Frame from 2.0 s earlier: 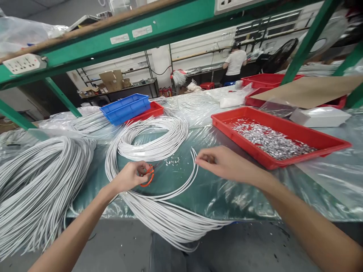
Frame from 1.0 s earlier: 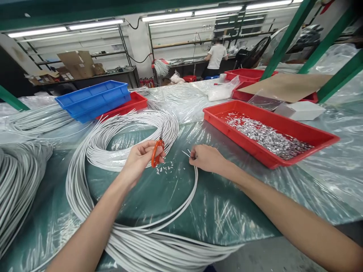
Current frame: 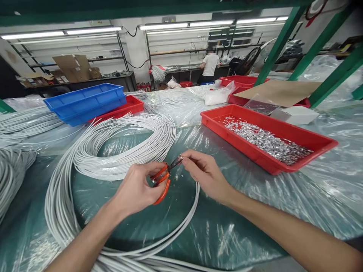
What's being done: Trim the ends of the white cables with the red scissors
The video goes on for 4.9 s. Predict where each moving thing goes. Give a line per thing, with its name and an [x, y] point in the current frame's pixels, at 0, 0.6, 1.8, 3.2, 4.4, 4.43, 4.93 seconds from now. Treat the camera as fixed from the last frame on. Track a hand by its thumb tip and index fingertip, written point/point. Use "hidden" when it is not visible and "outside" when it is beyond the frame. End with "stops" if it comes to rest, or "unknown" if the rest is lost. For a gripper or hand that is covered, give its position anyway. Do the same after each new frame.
left hand: [165, 180]/[169, 175] [167, 179]/[174, 172] [173, 183]/[171, 190] [174, 182]/[173, 188] [177, 179]/[172, 182] [177, 180]/[173, 182] [179, 180]/[174, 184]
right hand: [182, 156]/[179, 166] [181, 160]/[180, 173] [182, 161]/[184, 169] [186, 161]/[182, 166] [185, 156]/[187, 169] [184, 156]/[187, 170] [185, 156]/[183, 169]

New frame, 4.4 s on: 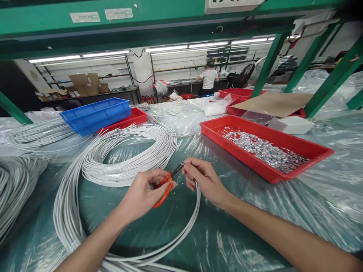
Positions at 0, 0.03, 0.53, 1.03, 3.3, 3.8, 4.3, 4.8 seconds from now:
red scissors: [167, 183] [167, 183] [167, 183] [167, 184] [157, 189] [157, 181] [165, 186] [163, 187]
white cable: [183, 233] [183, 233] [183, 234] [186, 231] [196, 237] [181, 241] [183, 237] [181, 242]
white cable: [184, 235] [184, 235] [184, 235] [187, 232] [190, 234] [183, 240] [184, 238] [184, 243]
white cable: [185, 236] [185, 236] [185, 236] [188, 233] [191, 235] [184, 240] [185, 239] [186, 243]
left hand: [176, 185]/[172, 188] [176, 186]/[173, 188] [178, 186]/[174, 190] [175, 182]/[174, 192] [175, 190]/[170, 197] [172, 174]/[166, 191] [167, 188]/[170, 183] [166, 190]/[168, 190]
right hand: [183, 163]/[185, 176] [183, 163]/[185, 176] [183, 163]/[182, 175] [182, 166]/[187, 174] [176, 192]/[175, 192] [174, 179]/[170, 183] [174, 178]/[173, 187] [172, 183]/[173, 190]

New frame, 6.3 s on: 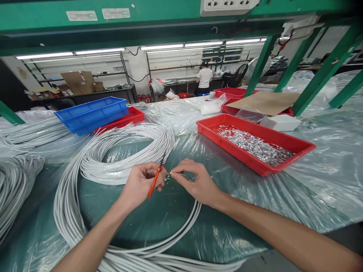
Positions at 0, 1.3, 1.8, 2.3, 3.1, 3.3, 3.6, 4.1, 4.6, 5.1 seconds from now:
red scissors: [157, 175] [155, 171] [156, 174] [157, 172] [161, 181] [162, 181] [163, 180] [164, 184] stops
white cable: [181, 230] outside hidden hidden hidden hidden hidden hidden hidden hidden
white cable: [183, 233] [188, 223] [188, 223] [188, 223] [184, 222] [184, 224] [185, 224] [185, 223] [186, 225] [183, 226]
white cable: [184, 234] [191, 224] [191, 224] [191, 223] [190, 225] [189, 225] [189, 225] [189, 226] stops
left hand: [170, 177]/[165, 178] [159, 170]/[159, 171] [159, 171]/[159, 172] [159, 172]/[159, 172] [170, 178]/[161, 183] [171, 180]/[164, 183] [170, 181]/[163, 185] [173, 184]/[168, 188] [172, 184]/[170, 187] [170, 185]/[163, 189]
right hand: [172, 173]/[171, 178] [291, 265]/[283, 251] [208, 205]/[219, 213] [192, 175]/[195, 174] [177, 160]/[176, 168] [174, 163]/[172, 172] [174, 164]/[175, 176] [175, 169]/[180, 181] [177, 173]/[180, 185] [177, 169]/[177, 179]

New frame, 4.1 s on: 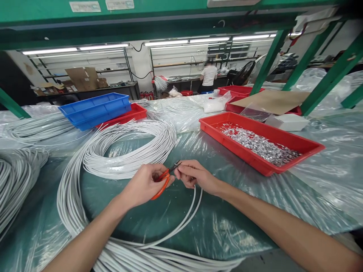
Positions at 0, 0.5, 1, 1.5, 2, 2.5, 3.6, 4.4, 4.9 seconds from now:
red scissors: [164, 180] [165, 180] [163, 180] [165, 181] [158, 171] [163, 177] [158, 175] [155, 171] [151, 164]
white cable: [185, 219] [186, 221] [182, 222] [182, 220] [184, 223] [185, 224] [182, 226] stops
white cable: [188, 222] [188, 223] [186, 224] [186, 224] [186, 224] [187, 229] [184, 230] stops
left hand: [173, 181]/[168, 184] [173, 180]/[170, 183] [171, 181]/[163, 184] [176, 181]/[165, 189] [172, 170]/[167, 170] [172, 178]/[169, 179] [169, 177]/[164, 179] [169, 170]/[163, 177] [163, 161]/[159, 167]
right hand: [176, 165]/[180, 178] [178, 169]/[180, 181] [178, 165]/[178, 175] [180, 165]/[177, 170] [176, 164]/[176, 174] [173, 172]/[174, 182] [171, 171]/[170, 182] [175, 166]/[172, 177] [177, 162]/[175, 171]

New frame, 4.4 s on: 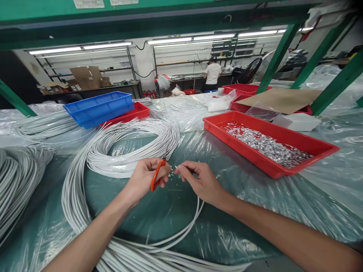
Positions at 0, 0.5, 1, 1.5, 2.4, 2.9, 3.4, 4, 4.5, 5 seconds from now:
red scissors: [159, 171] [154, 163] [153, 163] [155, 166] [159, 165] [162, 172] [162, 172] [167, 177] stops
white cable: [187, 226] [184, 228] outside hidden hidden hidden hidden hidden hidden hidden
white cable: [188, 230] [186, 232] [190, 226] [190, 226] [190, 228] [195, 235] [197, 236] [193, 230] [193, 229] [196, 227]
left hand: [173, 170]/[167, 177] [167, 161]/[162, 166] [167, 161]/[161, 166] [166, 165]/[161, 169] [169, 164]/[164, 169] [172, 171]/[169, 172] [175, 173]/[168, 176] [175, 178]/[165, 181] [176, 177]/[164, 182] [178, 179]/[165, 185]
right hand: [179, 165]/[176, 177] [181, 162]/[179, 171] [313, 268]/outside [260, 267]/outside [178, 158]/[179, 162] [177, 167]/[179, 175] [177, 169]/[178, 179] [183, 156]/[182, 165] [182, 158]/[182, 167] [183, 160]/[186, 168]

